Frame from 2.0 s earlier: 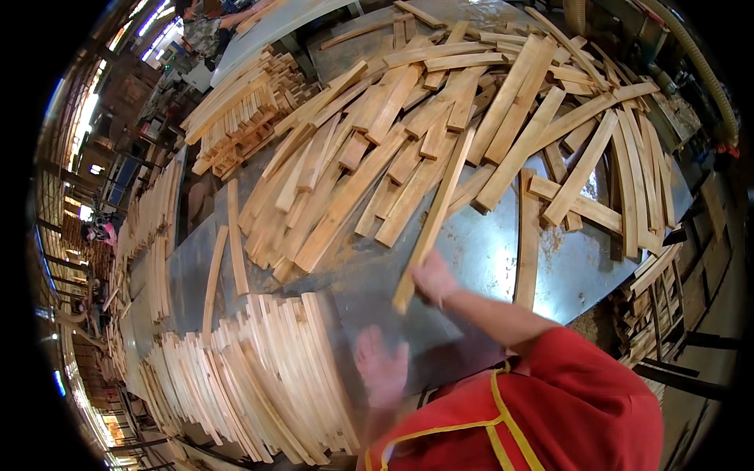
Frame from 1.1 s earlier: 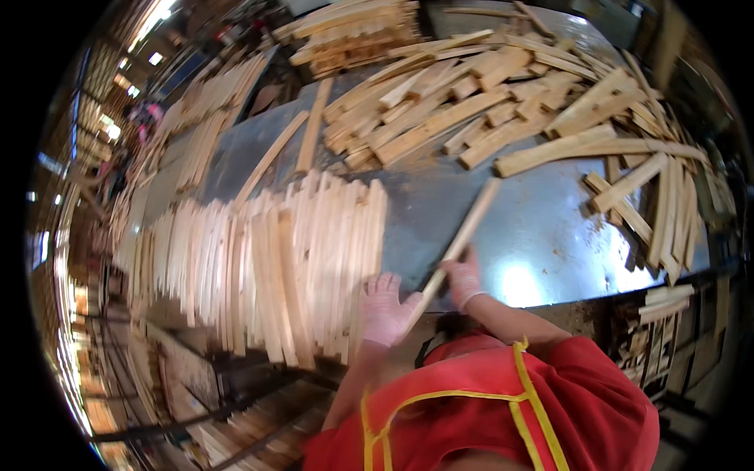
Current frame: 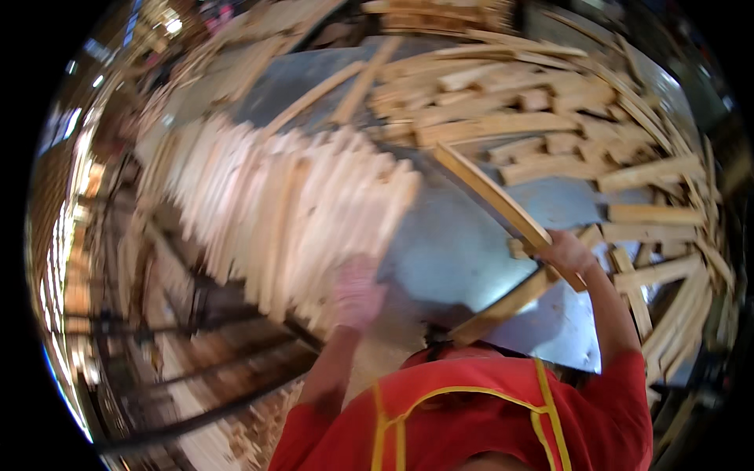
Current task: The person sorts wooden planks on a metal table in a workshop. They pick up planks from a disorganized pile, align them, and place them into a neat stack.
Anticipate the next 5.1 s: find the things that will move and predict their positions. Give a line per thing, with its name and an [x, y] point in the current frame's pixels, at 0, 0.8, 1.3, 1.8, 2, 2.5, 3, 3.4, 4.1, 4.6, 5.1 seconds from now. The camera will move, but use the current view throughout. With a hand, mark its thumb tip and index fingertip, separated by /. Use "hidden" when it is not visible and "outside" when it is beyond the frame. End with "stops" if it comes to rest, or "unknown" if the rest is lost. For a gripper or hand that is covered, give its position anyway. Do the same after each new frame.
yellowish wooden plank: [507, 212] [469, 270] [392, 238] hidden hidden hidden hidden hidden hidden hidden hidden
pale wooden plank: [648, 174] [648, 174] [502, 198] [502, 236] [484, 300] [387, 255] hidden hidden hidden hidden hidden
light wooden plank: hidden hidden [645, 217] [645, 217] [645, 217] [604, 232] [529, 244] [460, 246] [386, 250] hidden hidden
pale wooden plank: hidden hidden hidden hidden [713, 252] [713, 252] [622, 228] [538, 266] [399, 257] hidden hidden
tan wooden plank: hidden [585, 295] [585, 295] [585, 295] [585, 295] [585, 295] [585, 295] [585, 295] [588, 291] [522, 254] [465, 267]
pale wooden plank: [654, 273] [654, 273] [654, 273] [654, 273] [654, 273] [654, 273] [654, 273] [654, 273] [654, 273] [654, 273] [540, 292]
left hand: [379, 285]/[372, 257] [321, 252]/[300, 231] [382, 287]/[369, 254] [380, 288]/[366, 255] [419, 315]/[432, 274] [378, 284]/[364, 249] [469, 310]/[465, 266] [427, 313]/[419, 289] [401, 301]/[392, 266] [476, 306]/[472, 267] [438, 334]/[437, 317]
right hand: [536, 256]/[532, 237] [462, 276]/[493, 246] [490, 213]/[496, 194] [520, 265]/[531, 241] [486, 313]/[492, 284] [573, 244]/[601, 239] [575, 223]/[573, 228] [534, 245]/[537, 238] [555, 296]/[582, 288] [634, 293]/[652, 307] [538, 296]/[546, 282]

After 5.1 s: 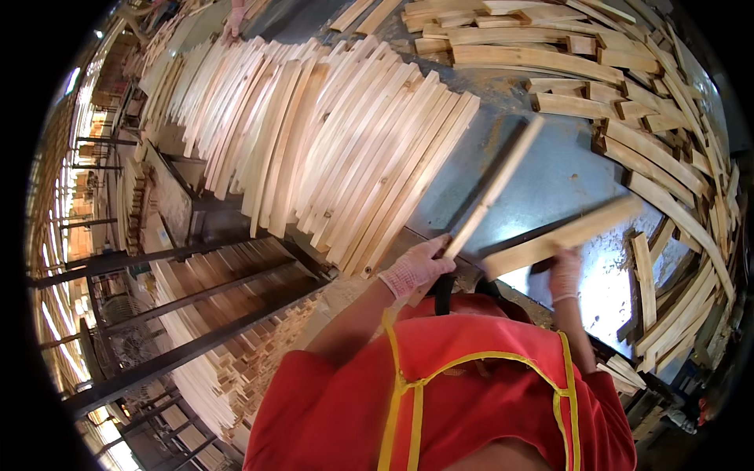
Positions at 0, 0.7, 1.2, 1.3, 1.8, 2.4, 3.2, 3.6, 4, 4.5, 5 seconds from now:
tan wooden plank: [489, 194] [447, 167] hidden hidden hidden hidden hidden hidden hidden hidden hidden
pale wooden plank: [563, 238] [459, 169] hidden hidden hidden hidden hidden hidden hidden hidden hidden
knotty wooden plank: [644, 283] [644, 283] [644, 283] [644, 283] [644, 283] [644, 283] [644, 283] [644, 283] [644, 283] [612, 294] [569, 265]
curved wooden plank: [681, 220] [614, 167] [557, 183] [564, 193] [448, 200] [448, 200] hidden hidden hidden hidden hidden
light wooden plank: hidden hidden [660, 231] [660, 231] [660, 231] [540, 215] [456, 179] hidden hidden hidden hidden
tan wooden plank: hidden hidden hidden hidden hidden [648, 181] [596, 133] [549, 157] [470, 184] [462, 186] hidden
long pale wooden plank: hidden hidden hidden hidden hidden hidden hidden hidden [700, 205] [700, 205] [631, 143]
left hand: [452, 263]/[451, 245] [421, 229]/[417, 193] [425, 224]/[419, 193] [425, 226]/[418, 196] [346, 258]/[350, 262] [373, 237]/[359, 211] [442, 230]/[437, 191] [437, 232]/[433, 193] [439, 235]/[434, 196] [470, 251]/[478, 210] [533, 276]/[543, 243]
right hand: [559, 242]/[568, 230] [585, 179]/[589, 143] [576, 206]/[567, 196] [570, 206]/[561, 203] [486, 193]/[502, 175] [540, 204]/[565, 192] [555, 147]/[570, 116] [552, 173]/[559, 144] [468, 191]/[474, 190] [591, 290]/[602, 276] [577, 158]/[583, 141]

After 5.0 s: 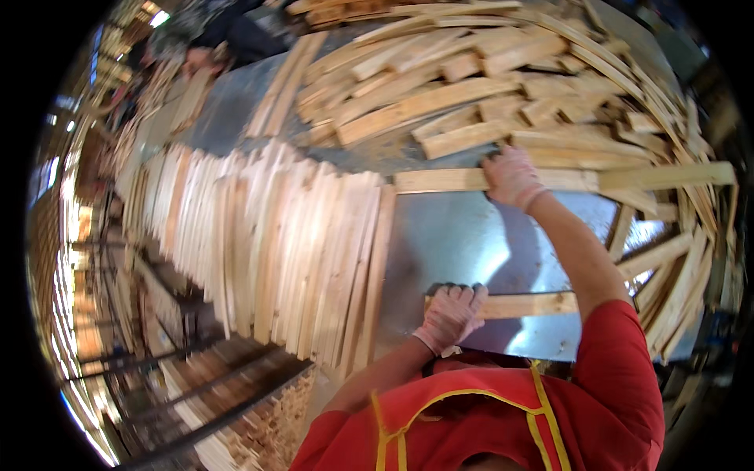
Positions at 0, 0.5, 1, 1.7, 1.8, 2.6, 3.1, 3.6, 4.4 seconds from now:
knotty wooden plank: [507, 306] [407, 258] [364, 278] hidden hidden hidden hidden hidden hidden
long pale wooden plank: [495, 180] [492, 267] [371, 303] [391, 285] hidden hidden hidden hidden hidden
light wooden plank: hidden [640, 253] [640, 253] [640, 253] [634, 258] [401, 271] [388, 279] hidden hidden
pinkish wooden plank: hidden [647, 198] [647, 198] [571, 228] [556, 221] [556, 221] [504, 249] [382, 276] hidden
yellowish wooden plank: hidden hidden [641, 181] [641, 181] [641, 181] [641, 181] [443, 160] [411, 140] [427, 275]
tan wooden plank: hidden hidden hidden hidden hidden hidden [558, 145] [533, 114] [448, 294]
left hand: [477, 325]/[477, 291] [398, 338]/[391, 329] [382, 329]/[367, 301] [498, 317]/[502, 278] [507, 311]/[513, 271] [393, 334]/[377, 305] [444, 290]/[429, 256] [442, 240]/[414, 206] [421, 366]/[417, 338]
right hand: [489, 193]/[491, 171] [510, 240]/[509, 241] [402, 286]/[411, 266] [621, 230]/[632, 227] [649, 243]/[657, 256] [427, 273]/[436, 245] [497, 281]/[526, 246] [564, 177]/[570, 134] [427, 317]/[449, 288]

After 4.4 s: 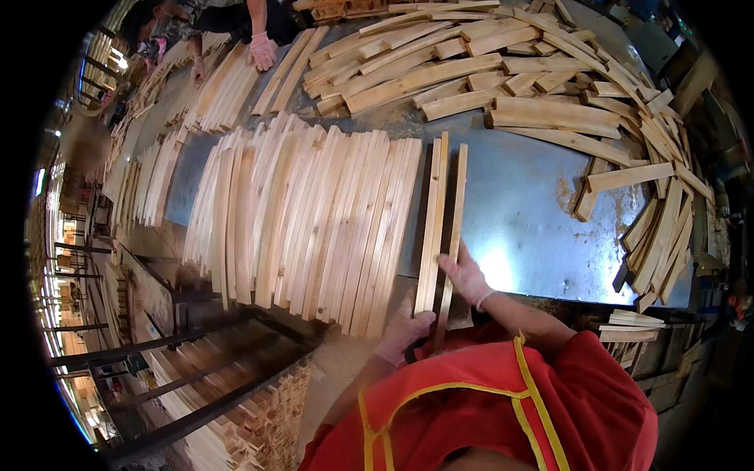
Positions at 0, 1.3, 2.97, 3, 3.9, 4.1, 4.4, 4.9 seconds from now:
yellowish wooden plank: [431, 224] [322, 188] hidden hidden hidden hidden hidden hidden
tan wooden plank: [454, 235] [400, 238] hidden hidden hidden hidden hidden hidden
light wooden plank: [630, 177] [630, 177] [431, 226] [430, 222] [425, 214] [425, 214] hidden hidden
yellowish wooden plank: hidden hidden [547, 122] [547, 122] [549, 119] [551, 146] [538, 186] [436, 221]
pale wooden plank: hidden hidden [549, 134] [549, 134] [549, 134] [549, 134] [549, 134] [550, 181]
left hand: [432, 315]/[424, 290] [322, 262]/[296, 240] [425, 284]/[406, 263] [423, 283]/[403, 259] [402, 294]/[387, 268] [406, 287]/[392, 262] [419, 284]/[398, 257] [430, 276]/[410, 245]
right hand: [435, 259]/[451, 239] [426, 240]/[423, 221] [422, 298]/[425, 278] [425, 297]/[424, 277] [551, 138]/[548, 107] [562, 167]/[552, 133] [536, 201]/[535, 173] [516, 203]/[513, 182]

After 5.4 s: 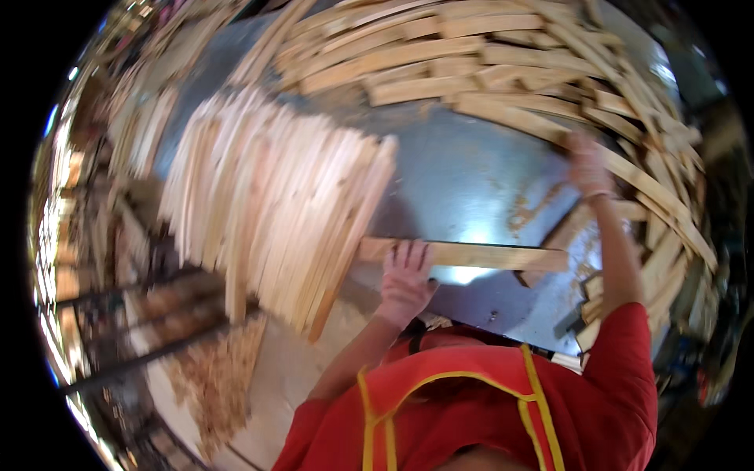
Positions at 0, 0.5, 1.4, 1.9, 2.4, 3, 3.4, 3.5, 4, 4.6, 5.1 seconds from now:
pale wooden plank: [462, 254] [424, 222] [364, 236] [358, 220] [346, 246] hidden hidden hidden hidden hidden hidden
curved wooden plank: [536, 125] [562, 219] [384, 247] [380, 242] [363, 245] [356, 235] hidden hidden hidden hidden hidden
curved wooden plank: hidden hidden [580, 195] [580, 195] [580, 195] [457, 145] [452, 148] [460, 132] [367, 252] [357, 247] [356, 230]
bunch of aligned wooden planks: hidden hidden hidden hidden hidden hidden hidden hidden [348, 239] [341, 238] [329, 213]
left hand: [436, 284]/[433, 246] [418, 275]/[397, 273] [326, 321]/[335, 316] [349, 261]/[351, 239] [264, 260]/[248, 232] [354, 261]/[346, 233] [330, 274]/[315, 260] [296, 302]/[292, 299] [273, 300]/[287, 294] [305, 254]/[296, 227] [271, 261]/[241, 232]
right hand: [572, 168]/[570, 141] [560, 154]/[556, 159] [388, 227]/[401, 206] [380, 234]/[402, 206] [380, 233]/[383, 199] [466, 148]/[448, 139] [466, 169]/[432, 136] [453, 163]/[443, 122] [381, 231]/[389, 230] [371, 239]/[385, 221] [355, 240]/[380, 230]

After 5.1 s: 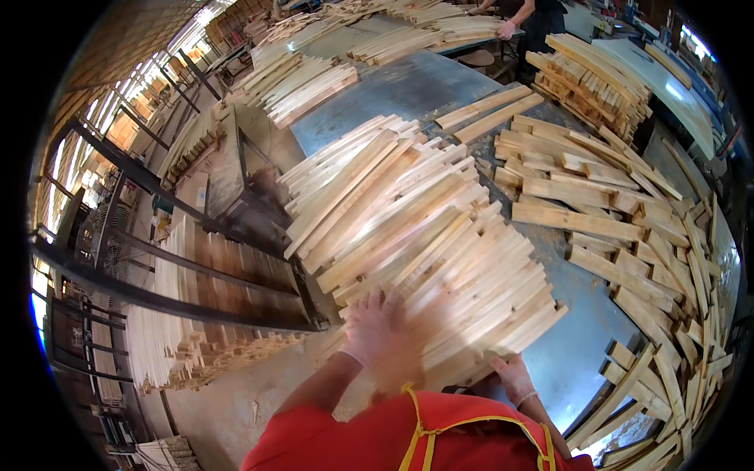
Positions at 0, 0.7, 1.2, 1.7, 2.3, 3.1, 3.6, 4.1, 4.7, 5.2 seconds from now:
curved wooden plank: [495, 351] [424, 248] [418, 232] hidden hidden hidden hidden hidden hidden hidden
bunch of aligned wooden planks: [471, 318] [408, 239] [401, 233] [417, 252] [439, 190] [402, 231] [397, 235] [397, 235] hidden hidden
pale wooden plank: hidden hidden hidden hidden [607, 330] [607, 330] [536, 290] [347, 201] [303, 145] [320, 166]
light wooden plank: hidden hidden hidden hidden hidden hidden hidden [477, 258] [436, 252] [409, 255]
curved wooden plank: hidden hidden hidden hidden hidden hidden hidden [588, 320] [588, 320] [559, 279]
left hand: [405, 334]/[392, 287] [336, 213]/[334, 179] [377, 277]/[369, 256] [326, 283]/[329, 285] [404, 194]/[404, 173] [359, 223]/[375, 209] [334, 320]/[335, 314] [360, 301]/[370, 318] [382, 258]/[394, 234] [329, 224]/[332, 192]
right hand: [488, 359]/[500, 355] [411, 248]/[442, 260] [409, 247]/[437, 249] [429, 252]/[464, 254] [444, 212]/[489, 209] [427, 291]/[443, 272] [556, 314]/[565, 291] [465, 261]/[472, 266] [430, 261]/[444, 263] [572, 307]/[589, 283]

